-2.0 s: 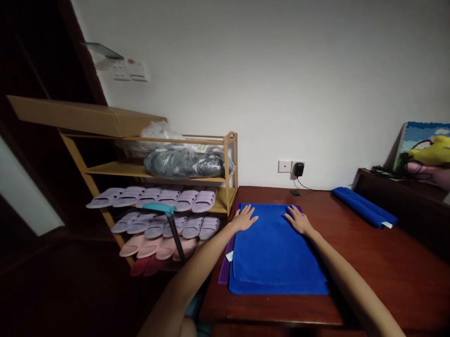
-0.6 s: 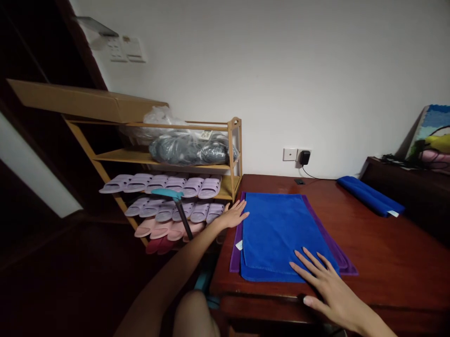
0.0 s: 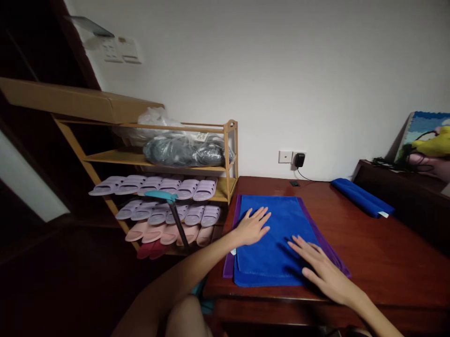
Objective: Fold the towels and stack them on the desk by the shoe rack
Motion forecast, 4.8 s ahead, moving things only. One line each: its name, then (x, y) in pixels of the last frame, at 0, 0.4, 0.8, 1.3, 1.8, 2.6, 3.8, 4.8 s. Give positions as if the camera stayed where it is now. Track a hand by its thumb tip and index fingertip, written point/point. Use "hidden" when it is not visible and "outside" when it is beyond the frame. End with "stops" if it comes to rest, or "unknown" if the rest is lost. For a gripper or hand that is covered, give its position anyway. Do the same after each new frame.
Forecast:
stack of blue and purple towels: (277, 236) (281, 235) (278, 222) (274, 212) (267, 199) stops
blue towel with white tag: (358, 198) (358, 198) (358, 198) (358, 198) (358, 198) (359, 198) (308, 253) (293, 282)
left hand: (271, 232)/(273, 217) (270, 270)/(276, 243) (267, 256)/(271, 233) (265, 260)/(267, 235) (260, 228)/(260, 213) (257, 221)/(258, 211) (276, 272)/(285, 242) (248, 239)/(256, 238)
right hand: (302, 275)/(291, 247) (300, 277)/(294, 249) (290, 254)/(287, 236) (280, 251)/(287, 234) (273, 230)/(280, 214) (364, 214)/(374, 208) (338, 278)/(330, 250) outside/(323, 315)

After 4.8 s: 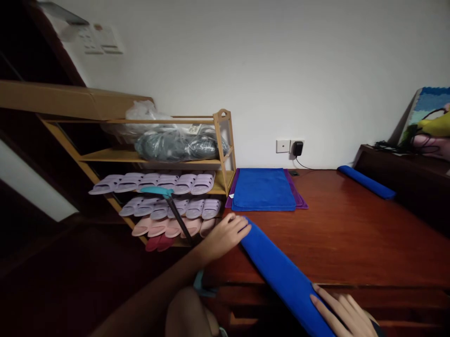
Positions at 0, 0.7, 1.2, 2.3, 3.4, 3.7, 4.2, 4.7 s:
blue towel with white tag: (279, 269) (278, 236) (277, 226) (280, 247) (299, 242) (299, 241) (291, 239) (288, 236)
left hand: (243, 228)/(251, 227) (253, 197)/(269, 188) (264, 217)/(265, 209) (267, 211)/(267, 209) (295, 249)/(297, 230) (305, 262)/(310, 245) (244, 262)/(267, 247) (282, 266)/(286, 240)
right hand: outside/(315, 297) (287, 295)/(286, 264) (285, 268)/(282, 259) (263, 219)/(268, 217) (309, 212)/(309, 206) (294, 218)/(293, 205) (291, 220)/(292, 208) unknown

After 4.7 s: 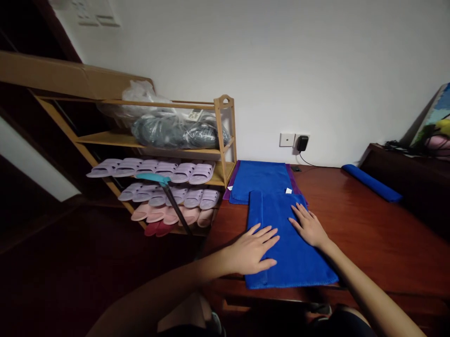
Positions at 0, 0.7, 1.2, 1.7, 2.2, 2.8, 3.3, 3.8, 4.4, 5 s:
blue towel with white tag: (285, 239) (276, 239) (274, 236) (305, 249) (331, 249) (338, 241) (329, 241) (336, 243) stops
left hand: (277, 267)/(283, 239) (242, 217)/(242, 205) (241, 207)/(245, 197) (260, 207)/(267, 189) (285, 217)/(292, 205) (303, 232)/(304, 208) (303, 305)/(314, 269) (300, 303)/(314, 269) (297, 283)/(306, 255) (291, 205)/(292, 201)

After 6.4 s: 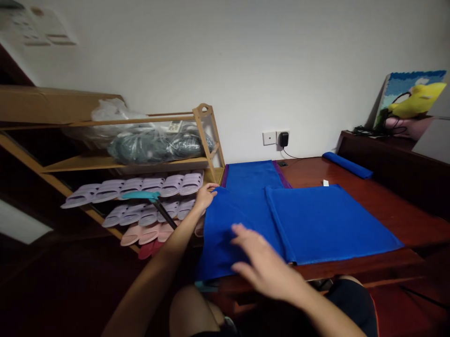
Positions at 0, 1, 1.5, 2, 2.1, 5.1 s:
blue towel with white tag: (292, 226) (286, 231) (281, 230) (284, 223) stops
left hand: (220, 192)/(220, 187) (218, 203)/(219, 197) (217, 201)/(215, 202) (220, 186)/(219, 191) (220, 186)/(220, 191) (210, 259)/(213, 238)
right hand: (236, 267)/(231, 243) (349, 199)/(351, 199) (342, 185)/(339, 187) (342, 183)/(342, 181) (340, 183)/(341, 181) unknown

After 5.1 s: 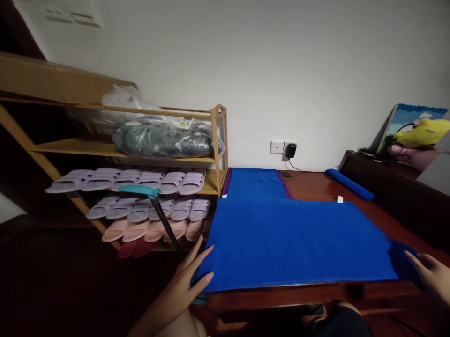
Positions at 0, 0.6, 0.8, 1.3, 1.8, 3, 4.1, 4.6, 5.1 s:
blue towel with white tag: (292, 241) (280, 240) (283, 239) (280, 238) (284, 246) (270, 236) (262, 241) (251, 242) (277, 243)
left hand: (209, 271)/(213, 247) (270, 235)/(273, 221) (286, 259)/(288, 235) (287, 266)/(289, 242) unknown

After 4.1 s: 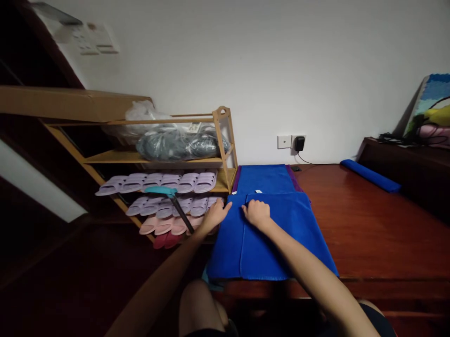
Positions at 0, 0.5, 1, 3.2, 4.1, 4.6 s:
blue towel with white tag: (271, 235) (259, 235) (285, 237) (297, 244) (298, 235) (304, 235)
left hand: (232, 203)/(227, 207) (216, 194)/(216, 202) (209, 199)/(207, 199) (223, 214)/(228, 212) (225, 194)/(227, 195) (289, 191)/(288, 191)
right hand: (243, 206)/(251, 208) (284, 194)/(284, 200) unknown

